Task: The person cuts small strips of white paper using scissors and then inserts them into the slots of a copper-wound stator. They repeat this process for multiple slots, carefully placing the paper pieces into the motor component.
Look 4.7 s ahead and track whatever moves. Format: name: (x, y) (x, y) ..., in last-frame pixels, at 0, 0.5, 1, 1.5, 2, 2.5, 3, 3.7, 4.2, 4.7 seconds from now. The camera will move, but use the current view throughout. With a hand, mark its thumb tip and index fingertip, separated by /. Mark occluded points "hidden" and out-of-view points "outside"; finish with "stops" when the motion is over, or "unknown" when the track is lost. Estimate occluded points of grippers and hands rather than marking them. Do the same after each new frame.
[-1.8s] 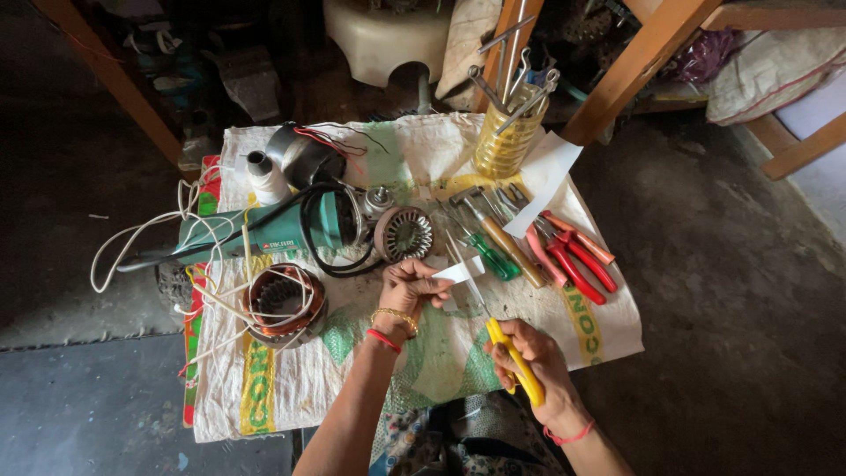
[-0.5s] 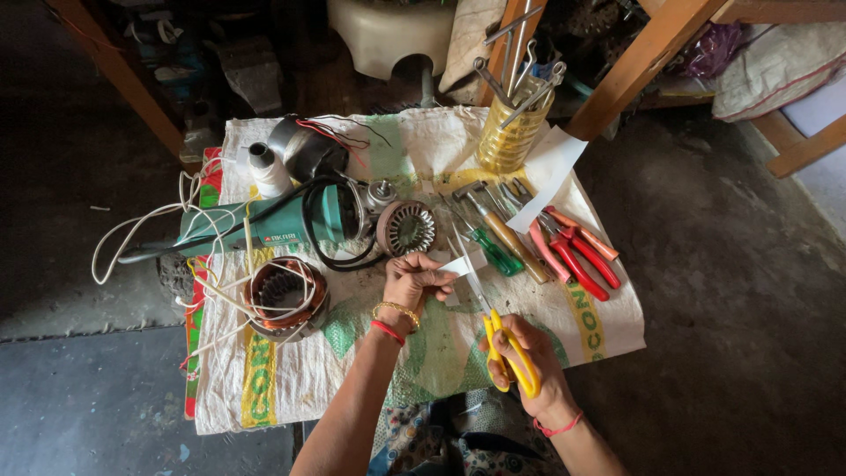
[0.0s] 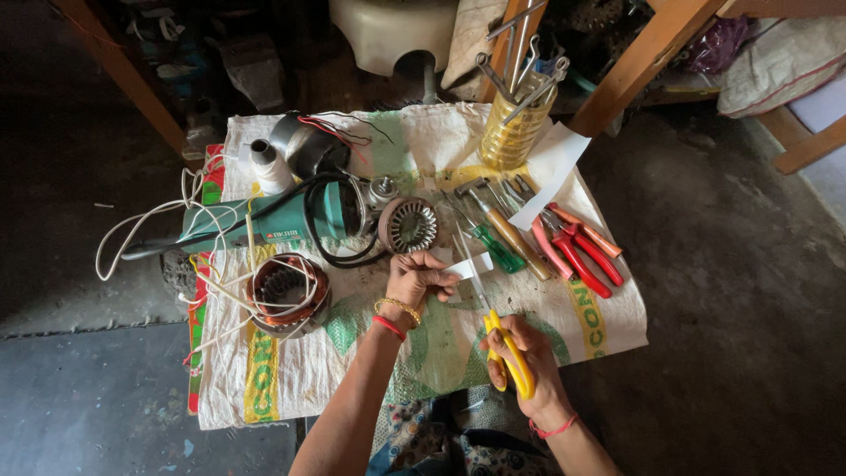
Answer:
yellow-handled scissors: (490, 317) (492, 317) (508, 297) (517, 300) stops
slotted stator core with white liners: (408, 226) (408, 226) (408, 226) (408, 226) (408, 226) (410, 222) (417, 233) (419, 224) (428, 228) (429, 231)
white paper strip: (460, 270) (461, 275) (429, 265) (422, 296) hidden hidden hidden hidden hidden hidden
left hand: (448, 275)/(444, 271) (451, 276)/(447, 272) (423, 276)/(420, 266) (423, 298)/(428, 290) (423, 298)/(429, 278) (402, 253)/(403, 234) (417, 209)/(414, 210) (417, 212)/(421, 198) (437, 216)/(434, 216) (463, 234)/(443, 202)
right hand: (494, 334)/(492, 340) (492, 332)/(497, 342) (512, 311)/(524, 289) (487, 288)/(471, 269) (500, 237)/(509, 223) (424, 268)/(443, 225) (425, 275)/(435, 259) (439, 290)/(426, 290) (443, 285)/(445, 260) (453, 273)/(452, 267)

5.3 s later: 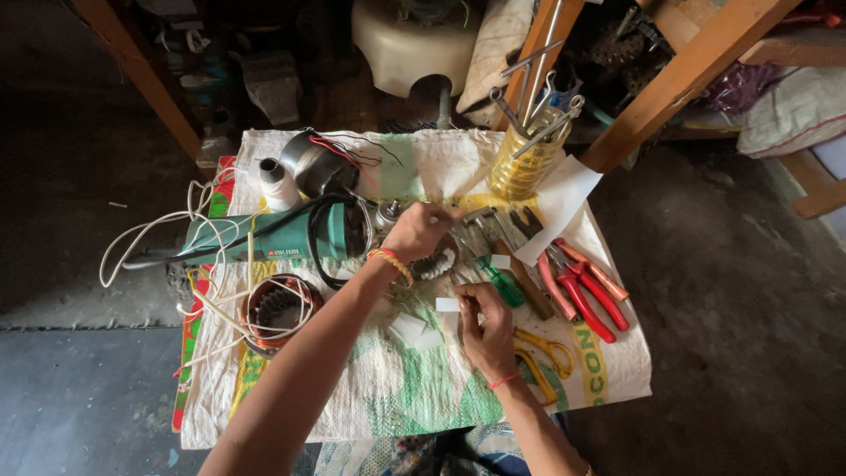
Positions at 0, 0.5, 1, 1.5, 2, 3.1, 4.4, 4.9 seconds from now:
left hand: (460, 214)/(446, 224) (436, 215)/(429, 214) (411, 215)/(412, 210) (438, 288)/(440, 290) (440, 298)/(441, 301) (450, 311)/(447, 312) (443, 313)/(437, 307) (449, 308)/(446, 305)
right hand: (464, 298)/(461, 292) (463, 298)/(460, 292) (469, 299)/(465, 291) (453, 306)/(452, 298) (453, 301)/(455, 301) stops

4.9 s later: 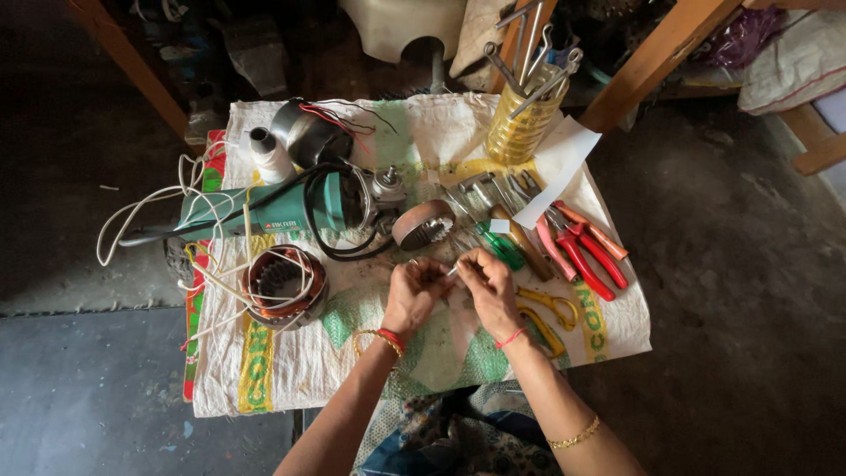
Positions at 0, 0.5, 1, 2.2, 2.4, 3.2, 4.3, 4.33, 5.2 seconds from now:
yellow-handled scissors: (518, 294) (518, 294) (518, 294) (518, 294) (518, 294) (539, 287) (532, 300) (531, 301) (551, 282)
left hand: (451, 277)/(448, 274) (444, 265)/(444, 262) (446, 270)/(449, 261) (417, 257)/(416, 255) (422, 256)/(426, 252) (464, 310)/(462, 288) (468, 318)/(470, 279) (468, 318)/(470, 279) (467, 323)/(460, 278)
right hand: (459, 264)/(460, 272) (460, 272)/(456, 276) (456, 284)/(453, 284) (387, 329)/(418, 275) (427, 312)/(434, 271) (514, 296)/(495, 259) (492, 279)/(491, 264) (490, 278)/(490, 262) (496, 281)/(483, 274)

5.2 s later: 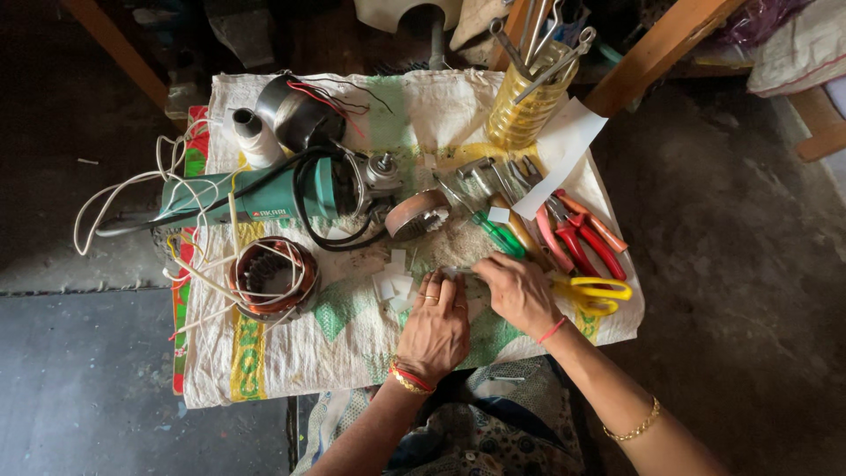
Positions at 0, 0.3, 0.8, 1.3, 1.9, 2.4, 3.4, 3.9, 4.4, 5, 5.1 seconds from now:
left hand: (461, 318)/(455, 272) (460, 317)/(456, 282) (465, 314)/(458, 294) (466, 320)/(459, 293) (464, 317)/(460, 286) (468, 310)/(460, 282) (463, 310)/(457, 284) (435, 297)/(437, 233) (431, 295)/(429, 235) (413, 294)/(426, 239) (410, 286)/(417, 242)
right hand: (492, 276)/(479, 268) (486, 274)/(477, 271) (486, 273)/(481, 271) (485, 275)/(481, 267) (491, 275)/(484, 272) (480, 281)/(479, 273) (488, 275)/(472, 271) (489, 276)/(484, 273) (488, 279)/(486, 278) (502, 252)/(494, 246) (483, 259)/(475, 246)

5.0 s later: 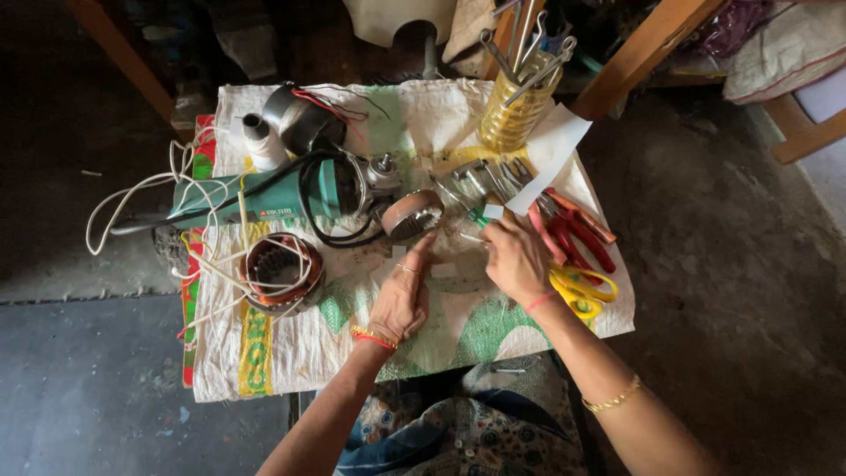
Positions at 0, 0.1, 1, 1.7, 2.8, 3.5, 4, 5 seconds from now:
left hand: (415, 286)/(426, 232) (412, 278)/(418, 234) (449, 264)/(449, 258) (450, 269)/(452, 266) (455, 272)/(446, 276) (455, 276)/(454, 272) (446, 271)/(448, 269) (457, 277)/(453, 277)
right hand: (498, 245)/(490, 239) (480, 252)/(472, 240) (464, 267)/(463, 263) (460, 269)/(466, 268) (467, 272)/(467, 268) (468, 273)/(467, 277) (461, 275)/(459, 277) (476, 282)/(474, 274)

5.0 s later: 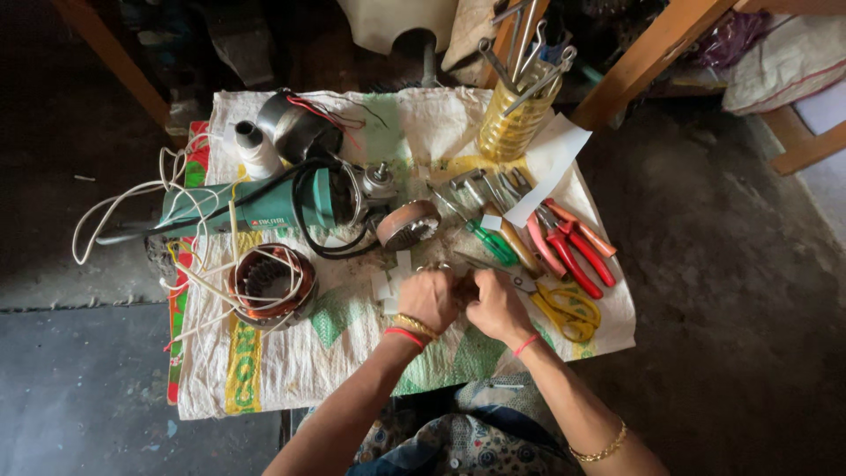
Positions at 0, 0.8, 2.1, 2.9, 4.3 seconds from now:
yellow-handled scissors: (534, 291) (561, 294) (545, 278) stops
left hand: (453, 290)/(448, 289) (461, 324)/(450, 291) (458, 332)/(468, 312) (459, 338)/(457, 313) (464, 326)/(457, 311)
right hand: (472, 296)/(470, 287) (495, 287)/(490, 273) (488, 286)/(475, 284) (474, 289)/(472, 281) (487, 278)/(471, 279)

